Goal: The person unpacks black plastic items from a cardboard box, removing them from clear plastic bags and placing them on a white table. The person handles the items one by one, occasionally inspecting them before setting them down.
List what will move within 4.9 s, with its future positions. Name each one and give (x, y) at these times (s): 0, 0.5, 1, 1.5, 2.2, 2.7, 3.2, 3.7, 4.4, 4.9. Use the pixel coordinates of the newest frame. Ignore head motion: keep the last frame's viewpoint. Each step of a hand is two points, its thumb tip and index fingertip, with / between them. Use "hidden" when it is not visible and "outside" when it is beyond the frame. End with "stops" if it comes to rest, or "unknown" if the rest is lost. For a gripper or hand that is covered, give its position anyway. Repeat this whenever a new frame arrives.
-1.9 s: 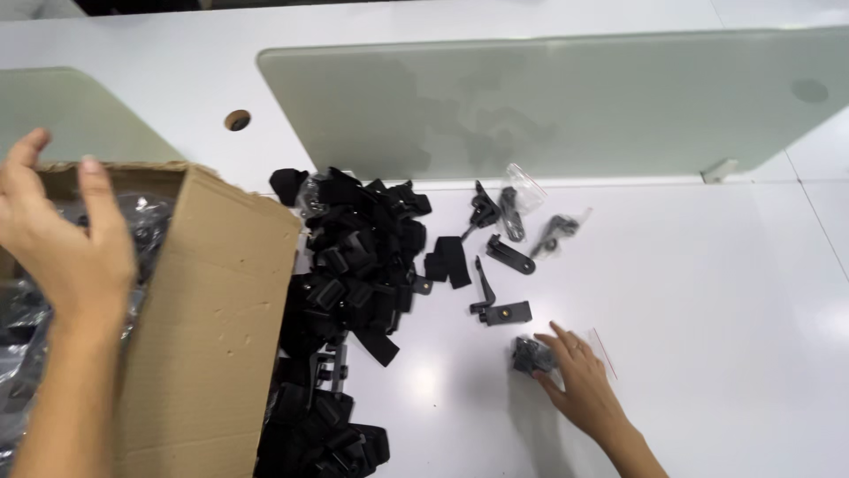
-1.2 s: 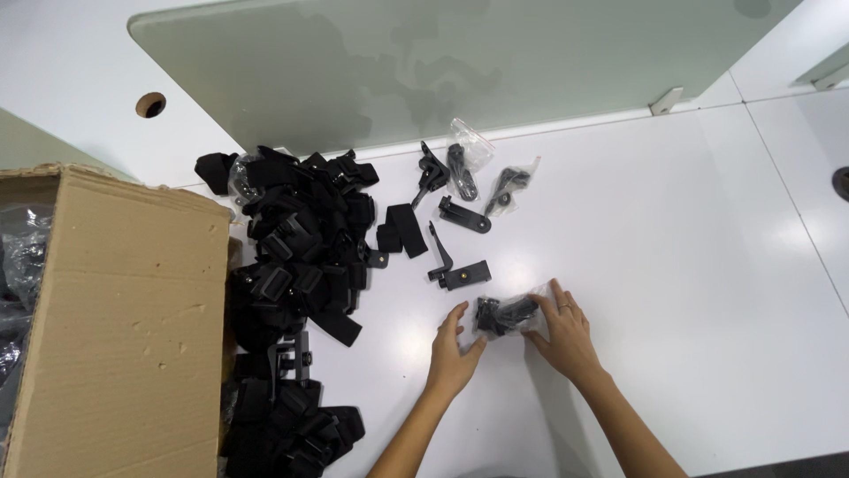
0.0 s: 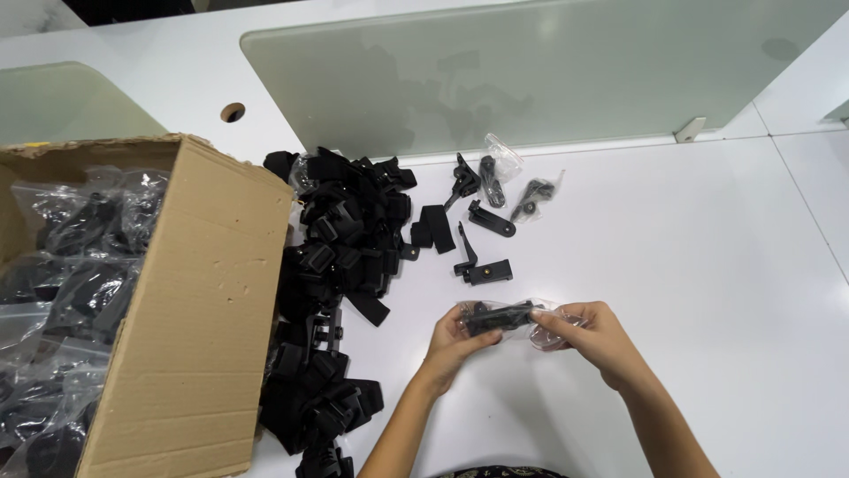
clear zip bag with black phone clamp: (504, 319) (477, 323) (371, 262) outside (148, 213) hidden hidden hidden hidden hidden
clear bag with black mount and screw: (533, 198) (533, 198) (533, 198) (533, 198) (533, 198) (533, 198) (533, 198) (533, 198) (528, 215) (466, 264)
left hand: (499, 335)/(490, 310) (446, 319)/(452, 313) (328, 267)/(351, 266) (16, 242)/outside (169, 245)/(155, 211) (158, 234)/(134, 190) (94, 197)/(97, 162) (402, 253)/(403, 233) (400, 269)/(403, 255) (452, 265)/(472, 266)
right hand: (538, 317)/(540, 332) (555, 300)/(551, 285) (544, 276)/(534, 249) (509, 283)/(502, 264) (491, 280)/(484, 269) (490, 279)/(485, 261) (508, 262)/(506, 242) (520, 242)/(520, 199) (540, 211)/(537, 204) (499, 271)/(487, 253)

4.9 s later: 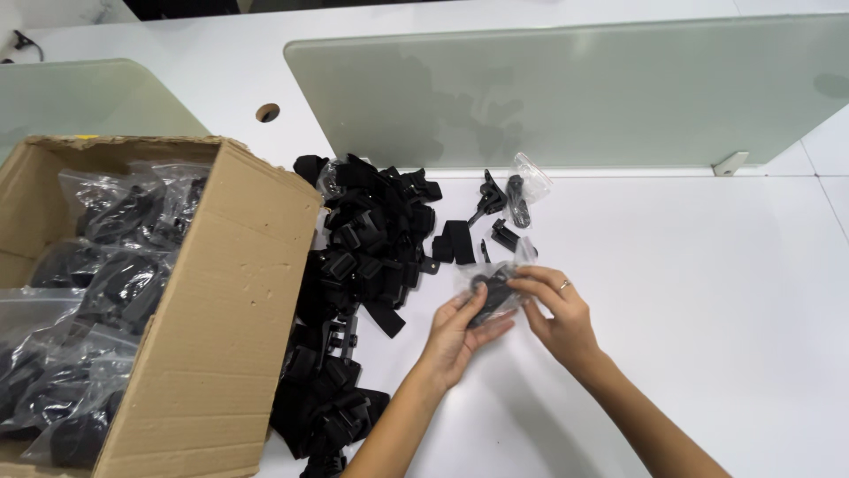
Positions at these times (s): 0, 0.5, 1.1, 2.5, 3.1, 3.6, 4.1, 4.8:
clear bag with black mount and screw: (494, 288) (467, 297) (381, 274) (128, 246) hidden hidden hidden hidden
clear bag with slim black bracket: (520, 194) (520, 194) (520, 194) (520, 194) (520, 194) (520, 194) (528, 204) (476, 241)
left hand: (479, 287)/(498, 290) (452, 320)/(458, 303) (355, 314)/(358, 297) (157, 266)/(138, 243) (123, 213)/(92, 189) (424, 269)/(413, 235) (433, 265)/(419, 245) (456, 266)/(431, 236)
right hand: (526, 299)/(517, 280) (506, 279)/(495, 275) (474, 251)/(462, 238) (449, 254)/(438, 241) (487, 239)/(479, 227) (550, 215)/(552, 200) (532, 201)/(537, 199) (491, 224)/(487, 218)

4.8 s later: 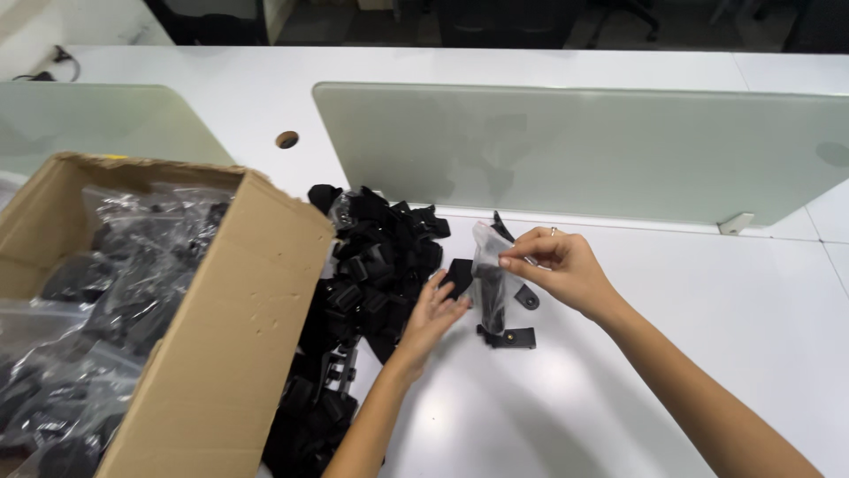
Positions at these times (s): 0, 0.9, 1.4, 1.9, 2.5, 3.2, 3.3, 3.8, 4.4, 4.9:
clear bag with slim black bracket: (491, 281) (96, 266) (131, 239) hidden hidden hidden hidden hidden hidden hidden
black phone clamp with brass thread: (513, 339) (513, 339) (513, 339) (513, 339) (507, 326) (462, 402) (439, 405) (285, 376) (185, 197) hidden
left hand: (468, 303)/(444, 271) (53, 290)/(43, 284) (138, 252)/(123, 237) (145, 198)/(112, 183) (470, 373)/(459, 356) (430, 383)/(429, 381) (410, 381)/(414, 372) (251, 400)/(260, 373) (197, 215)/(194, 202) (202, 208)/(206, 180)
right hand: (507, 266)/(502, 260) (456, 326)/(442, 318) (462, 318)/(449, 310) (507, 286)/(503, 262) (513, 345)/(515, 311) (467, 413)/(458, 388) (449, 415)/(438, 396) (350, 380)/(352, 329) (337, 340)/(338, 314) (389, 328)/(395, 305)

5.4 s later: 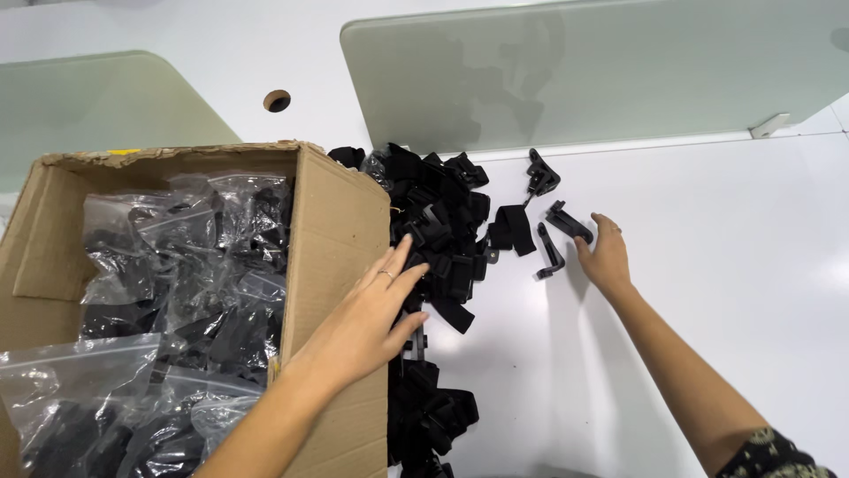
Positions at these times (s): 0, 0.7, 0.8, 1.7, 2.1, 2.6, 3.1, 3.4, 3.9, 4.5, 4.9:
black plastic mounting arm: (569, 223) (579, 262) (585, 255) (306, 215) (282, 197) hidden hidden hidden hidden hidden hidden
black L-shaped bracket: (550, 251) (550, 251) (550, 251) (550, 251) (550, 251) (550, 251) (548, 257) (549, 253) (491, 219) (447, 244) (218, 177)
left hand: (424, 315)/(423, 265) (420, 313)/(414, 269) (425, 310)/(419, 264) (320, 238)/(295, 213) (299, 216)/(270, 207) (335, 223)/(308, 180) (423, 301)/(410, 233) (422, 301)/(413, 244) (437, 312)/(436, 243) (423, 287)/(425, 231) (236, 190)/(233, 188)
right hand: (578, 240)/(595, 215) (577, 285)/(586, 286) (581, 276)/(589, 277) (488, 301)/(482, 250) (492, 291)/(483, 262) (535, 271)/(552, 237) (533, 290)/(546, 251) (535, 283)/(548, 268) (533, 223)/(509, 212) (487, 230)/(447, 233) (493, 234)/(465, 237)

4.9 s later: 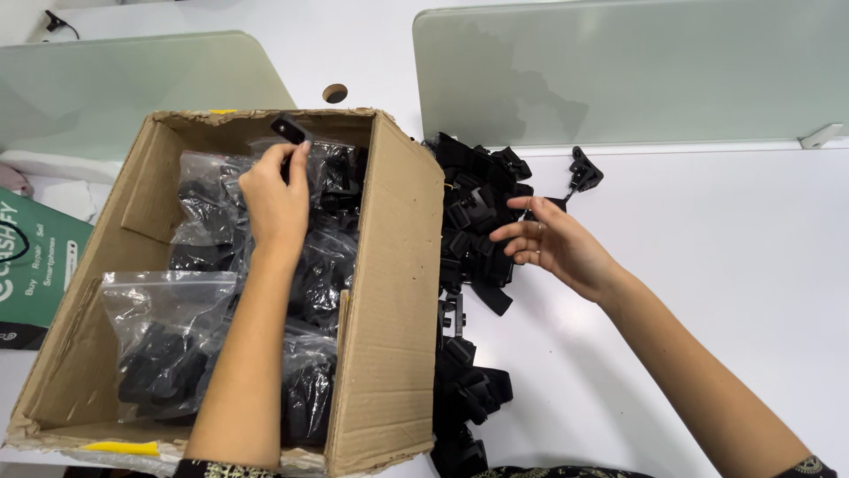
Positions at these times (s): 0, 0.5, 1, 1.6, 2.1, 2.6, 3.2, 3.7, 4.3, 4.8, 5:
black L-shaped bracket: (288, 138) (302, 162) stops
black angled bracket: (578, 179) (578, 179) (578, 179) (582, 203) (578, 281) (528, 240) (289, 130) hidden hidden hidden hidden
black bracket with round hinge end: (586, 170) (586, 170) (586, 170) (588, 187) (611, 271) (547, 210) (463, 220) (428, 211) (346, 151) hidden hidden
left hand: (305, 147)/(300, 148) (356, 155)/(341, 131) (433, 205)/(408, 147) (438, 197)/(412, 164) (437, 202)/(415, 175) (482, 272)/(478, 202) (297, 156)/(297, 142) (310, 148)/(303, 134) (286, 164)/(291, 159) (369, 166)/(343, 129) (416, 201)/(387, 153)
right hand: (537, 198)/(507, 205) (563, 208)/(562, 207) (584, 191)/(590, 160) (566, 217)/(580, 203) (584, 286)/(593, 279) (530, 248)/(532, 236) (492, 219)/(491, 200) (470, 194)/(449, 195) (332, 119)/(345, 115) (412, 113)/(408, 98) (504, 164)/(510, 144)

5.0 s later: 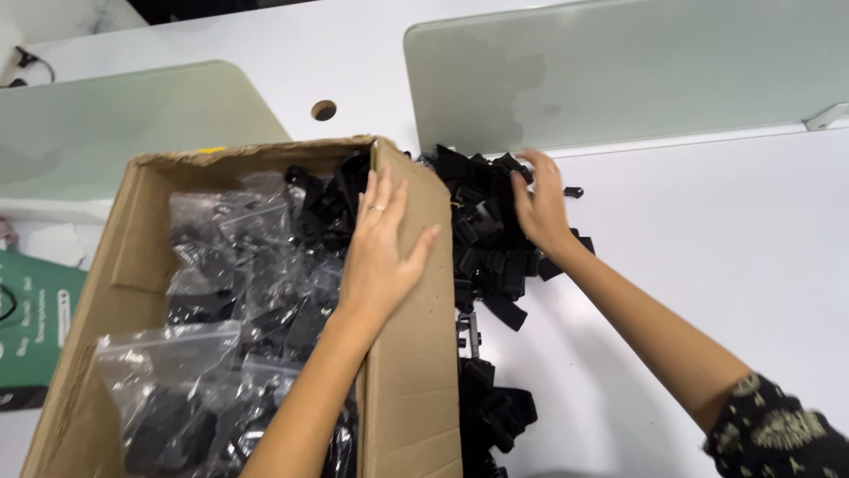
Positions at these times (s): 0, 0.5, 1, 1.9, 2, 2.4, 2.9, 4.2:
small black plastic knob: (573, 193) (565, 192) (578, 230) hidden hidden hidden hidden hidden
clear bag with bulky black item: (425, 160) (425, 160) (425, 160) (425, 160) (425, 160) (429, 169) (463, 158) (252, 216)
left hand: (436, 226)/(401, 178) (432, 231)/(404, 188) (431, 230)/(403, 187) (417, 223)/(337, 165) (420, 223)/(342, 161) (414, 235)/(360, 163) (413, 227)/(358, 163) (225, 220)/(206, 207)
right hand: (516, 174)/(521, 152) (568, 215)/(562, 183) (580, 233)/(574, 222) (455, 149)/(447, 134) (472, 150)/(468, 131) (435, 196)/(417, 138) (474, 182)/(484, 165) (377, 300)/(360, 252)

